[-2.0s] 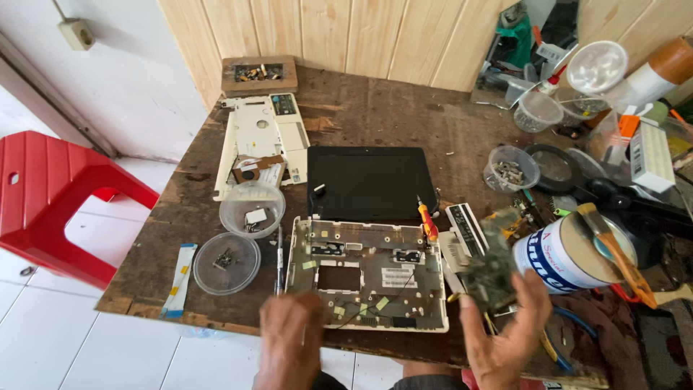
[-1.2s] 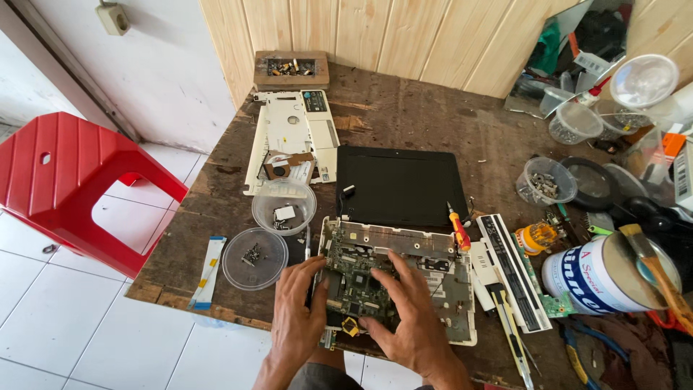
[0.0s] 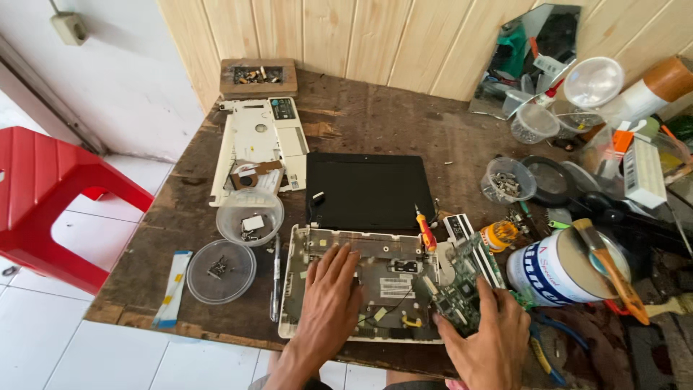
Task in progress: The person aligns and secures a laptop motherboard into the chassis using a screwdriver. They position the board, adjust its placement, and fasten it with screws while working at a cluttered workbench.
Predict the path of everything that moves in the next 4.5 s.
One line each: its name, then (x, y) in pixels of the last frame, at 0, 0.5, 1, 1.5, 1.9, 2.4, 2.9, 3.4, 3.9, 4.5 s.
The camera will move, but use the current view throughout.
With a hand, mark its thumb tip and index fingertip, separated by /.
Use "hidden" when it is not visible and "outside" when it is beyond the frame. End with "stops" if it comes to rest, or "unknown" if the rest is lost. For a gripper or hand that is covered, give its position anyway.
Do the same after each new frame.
left hand: (358, 285)/(356, 254) (372, 280)/(360, 246) (372, 280)/(360, 246) (372, 280)/(361, 246) (372, 280)/(360, 245) (373, 280)/(360, 246) (371, 279)/(360, 245) (372, 278)/(359, 245) (376, 280)/(368, 243) (435, 284)/(436, 268)
right hand: (440, 318)/(480, 278) (455, 304)/(485, 279) (410, 164)/(430, 161) (417, 157)/(420, 162) (436, 137)/(436, 127) (441, 158)/(445, 137) (436, 161)/(441, 143) (431, 171)/(425, 156) (435, 193)/(429, 178) (435, 193)/(431, 176)

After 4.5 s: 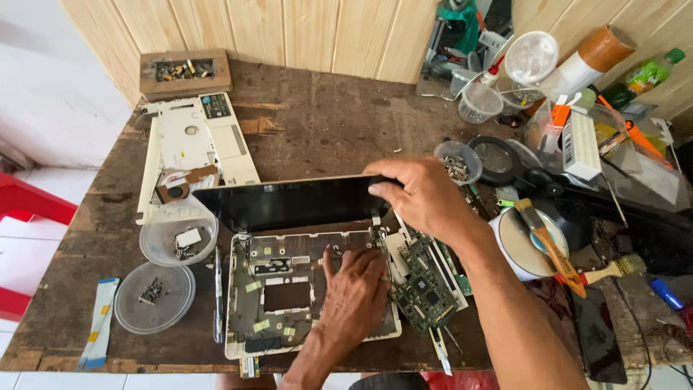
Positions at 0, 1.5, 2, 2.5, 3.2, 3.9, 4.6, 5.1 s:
left hand: (384, 281)/(385, 264) (395, 282)/(377, 245) (318, 280)/(323, 286) (250, 276)/(244, 252) (242, 277)/(245, 257) (251, 284)/(247, 266) (387, 276)/(375, 246) (384, 277)/(375, 248)
right hand: (370, 190)/(365, 173) (367, 164)/(365, 147) (370, 176)/(369, 159) (374, 186)/(372, 173) (376, 189)/(375, 172) (374, 181)/(374, 164) (372, 183)/(372, 172) (371, 178)/(371, 165)

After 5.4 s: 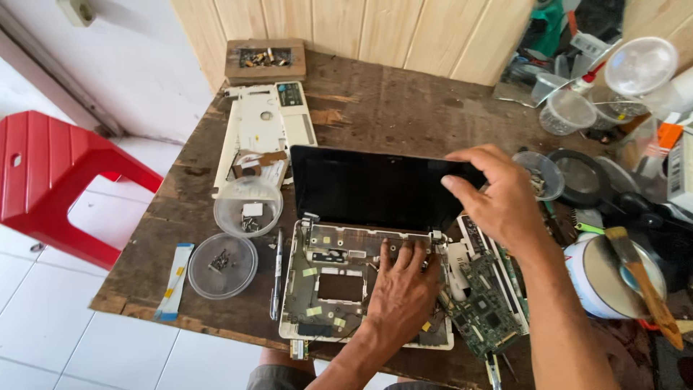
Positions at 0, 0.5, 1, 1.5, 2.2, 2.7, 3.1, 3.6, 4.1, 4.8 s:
red and yellow screwdriver: (409, 289) (409, 289) (409, 289) (409, 289) (409, 289) (401, 288) (431, 288) (520, 293) (526, 309) (526, 309)
left hand: (439, 284)/(433, 257) (327, 265)/(315, 238) (318, 267)/(305, 244) (315, 267)/(307, 245) (307, 266)/(308, 248) (298, 269)/(308, 246) stops
right hand: (448, 178)/(447, 159) (447, 185)/(449, 171) (448, 188)/(452, 168) (483, 196)/(502, 157) (461, 342)/(490, 293) (416, 308)/(418, 283) (433, 306)/(433, 283) (524, 316)/(526, 304) (424, 325)/(433, 318) (447, 320)/(438, 311)

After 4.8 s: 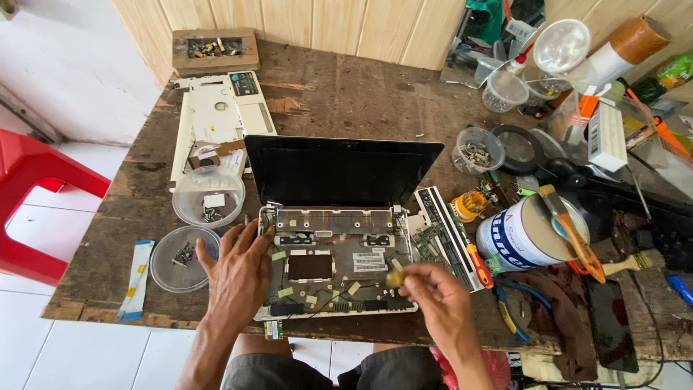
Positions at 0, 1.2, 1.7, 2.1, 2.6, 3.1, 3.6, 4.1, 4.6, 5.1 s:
green laptop motherboard: (436, 251) (439, 283) (328, 283) (305, 274) (302, 272) (306, 268) (304, 268) stops
left hand: (267, 251)/(273, 231) (266, 252)/(273, 232) (266, 253)/(273, 230) (264, 252)/(271, 237) (264, 249)/(272, 235) (263, 250)/(272, 234) (260, 252)/(270, 229) (260, 226)/(259, 200) (280, 131)/(279, 107) (272, 155)/(274, 136)
right hand: (410, 284)/(401, 277) (432, 337)/(463, 276) (348, 327)/(346, 276) (323, 302)/(316, 259) (330, 249)/(329, 229) (328, 257)/(326, 230) (317, 249)/(320, 231) (319, 251)/(316, 230) (317, 251)/(318, 231) (306, 299)/(322, 245)

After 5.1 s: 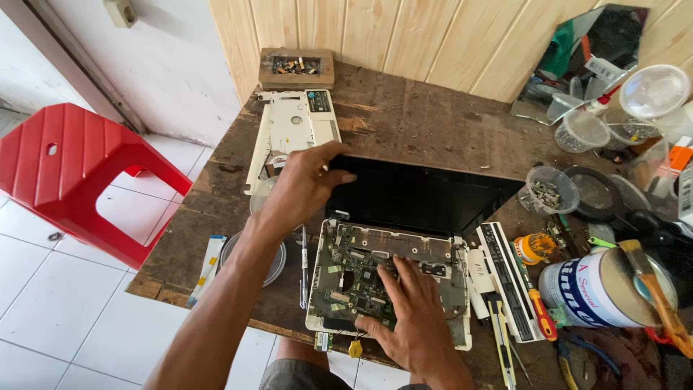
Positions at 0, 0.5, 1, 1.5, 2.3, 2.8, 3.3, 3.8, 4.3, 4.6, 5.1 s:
green laptop motherboard: (363, 284) (362, 285) (352, 283) (354, 282) (352, 281) (345, 280) stops
left hand: (352, 177)/(357, 159) (342, 174)/(336, 179) (342, 173)/(334, 178) (346, 173)/(329, 177) (346, 175)/(346, 174) (344, 178)/(339, 180) (342, 175)/(333, 181) stops
right hand: (358, 319)/(379, 267) (367, 317)/(378, 263) (360, 320)/(362, 271) (365, 314)/(365, 268) (363, 316)/(363, 269) (331, 288)/(341, 244) (363, 317)/(355, 265) (367, 314)/(356, 269) (364, 315)/(356, 270) (348, 277)/(345, 249) (349, 300)/(351, 259)

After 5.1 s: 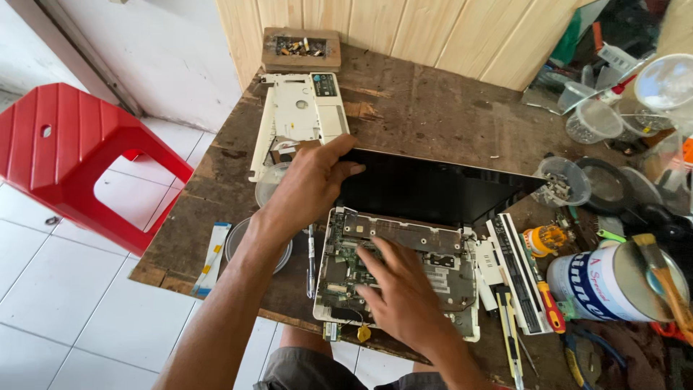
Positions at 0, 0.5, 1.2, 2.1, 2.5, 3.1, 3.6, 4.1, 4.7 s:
green laptop motherboard: (352, 271) (359, 273) (358, 272) (363, 274) (363, 274) (363, 274) (363, 274) (378, 275) (366, 274)
opened white laptop chassis with black screen: (401, 225) (401, 227) (401, 226) (406, 231) (406, 230) (407, 238) (409, 231) stops
left hand: (356, 164)/(342, 171) (355, 165)/(349, 167) (353, 164)/(342, 170) (353, 172)/(339, 172) (352, 183)/(350, 180) (345, 200)/(336, 198) (334, 204)/(337, 183) (387, 264)/(366, 229) (332, 268)/(328, 242)
right hand: (356, 289)/(359, 248) (379, 305)/(375, 259) (376, 309)/(378, 263) (444, 297)/(467, 257) (495, 208)/(525, 160) (507, 205)/(494, 188) (505, 210)/(496, 193) (464, 200)/(459, 182) (476, 210)/(489, 174)

